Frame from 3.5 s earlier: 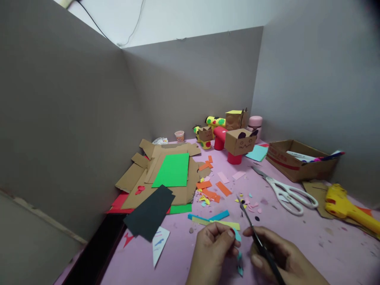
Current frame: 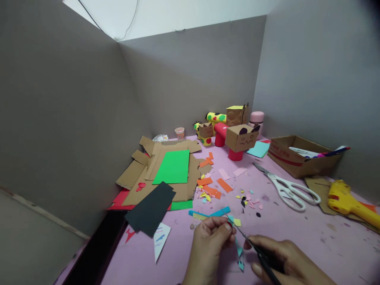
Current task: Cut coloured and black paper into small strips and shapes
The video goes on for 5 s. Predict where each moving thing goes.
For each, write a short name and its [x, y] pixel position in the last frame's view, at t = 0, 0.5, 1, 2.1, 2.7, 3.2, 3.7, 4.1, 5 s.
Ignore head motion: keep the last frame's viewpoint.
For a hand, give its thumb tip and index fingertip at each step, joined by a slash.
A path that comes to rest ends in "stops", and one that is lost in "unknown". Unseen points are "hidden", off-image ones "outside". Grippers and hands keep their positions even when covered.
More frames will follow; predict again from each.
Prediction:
black-handled scissors: hidden [259, 241] [269, 237] [271, 233] [272, 234] [272, 236] [269, 239] [267, 244] [268, 239]
small light blue paper piece: [232, 223] [233, 227] [253, 244] [249, 237] [257, 245] [258, 245] [256, 245] [254, 246] [252, 244]
left hand: [233, 224]/[228, 225] [235, 225]/[230, 227] [254, 245]/[250, 250] [248, 237]/[248, 247] [249, 251]/[261, 255] [250, 251]/[260, 257] [251, 249]/[259, 259] [252, 249]/[252, 254] [251, 241]/[247, 249]

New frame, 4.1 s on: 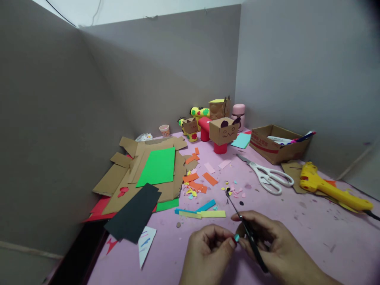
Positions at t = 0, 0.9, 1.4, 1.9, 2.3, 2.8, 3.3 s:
black-handled scissors: [248, 234] [248, 228] [249, 225] [251, 222] [248, 224] [249, 226] [248, 222]
left hand: [234, 241]/[235, 245] [233, 233]/[230, 241] [229, 228]/[232, 241] [236, 235]/[234, 250] [239, 238]/[238, 253] [240, 239]/[241, 256] [233, 251]/[246, 251]
right hand: [239, 243]/[228, 225] [236, 237]/[227, 218] [236, 237]/[228, 215] [238, 232]/[233, 212] [236, 237]/[230, 216] [237, 241]/[232, 217] [236, 237]/[232, 215]

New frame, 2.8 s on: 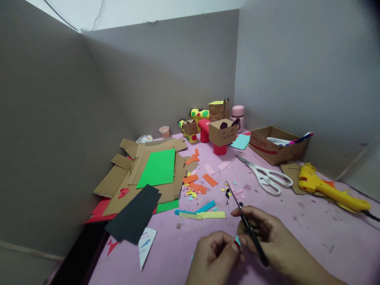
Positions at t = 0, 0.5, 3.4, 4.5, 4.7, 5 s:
black-handled scissors: [248, 226] [247, 223] hidden [240, 242] stops
small light blue paper piece: [237, 240] [239, 242] [220, 227] [217, 223] [216, 222] [215, 220]
left hand: [239, 239]/[240, 257] [233, 252]/[245, 251] [223, 227]/[223, 235] [218, 221]/[217, 230] [217, 221]/[216, 230] [215, 219]/[215, 228]

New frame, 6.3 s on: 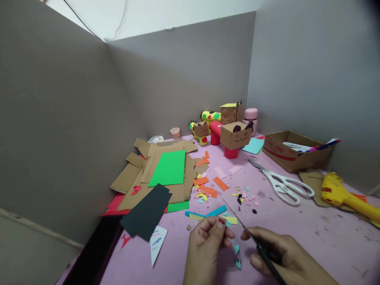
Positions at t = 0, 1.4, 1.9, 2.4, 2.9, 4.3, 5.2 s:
black-handled scissors: [257, 246] [276, 232] [275, 233] [271, 234] [280, 225] [301, 201] [319, 191]
small light blue paper piece: [227, 223] [206, 267] [209, 265] [207, 264] hidden hidden hidden
left hand: [226, 219]/[226, 228] [201, 263]/[208, 273] [202, 273]/[209, 269] outside [200, 272]/[206, 276] [210, 260]/[220, 262] [274, 275]/[279, 279]
right hand: [246, 258]/[243, 254] [272, 226]/[252, 221] [270, 225]/[252, 221] [265, 226]/[250, 224] [275, 218]/[257, 215] [294, 194]/[276, 196] [311, 185]/[289, 184]

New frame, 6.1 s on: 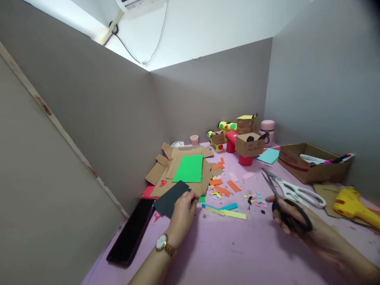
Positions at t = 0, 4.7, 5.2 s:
narrow black paper sheet: [176, 196] [161, 193] [167, 196]
left hand: [196, 198]/[201, 201] [152, 175]/[152, 173] [168, 183]/[168, 181]

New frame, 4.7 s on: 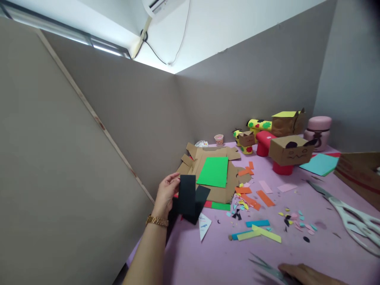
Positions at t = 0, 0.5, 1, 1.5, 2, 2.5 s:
black-handled scissors: hidden hidden hidden [340, 229] outside outside
wide black paper sheet: [198, 203] [195, 206] [228, 216] [297, 257] [278, 274] outside
narrow black paper sheet: [187, 195] [193, 198] [198, 200] stops
left hand: [179, 177]/[179, 174] [193, 184]/[193, 182] [226, 191]/[226, 186] [285, 225]/[281, 221] [264, 265]/[253, 252] outside/[269, 284]

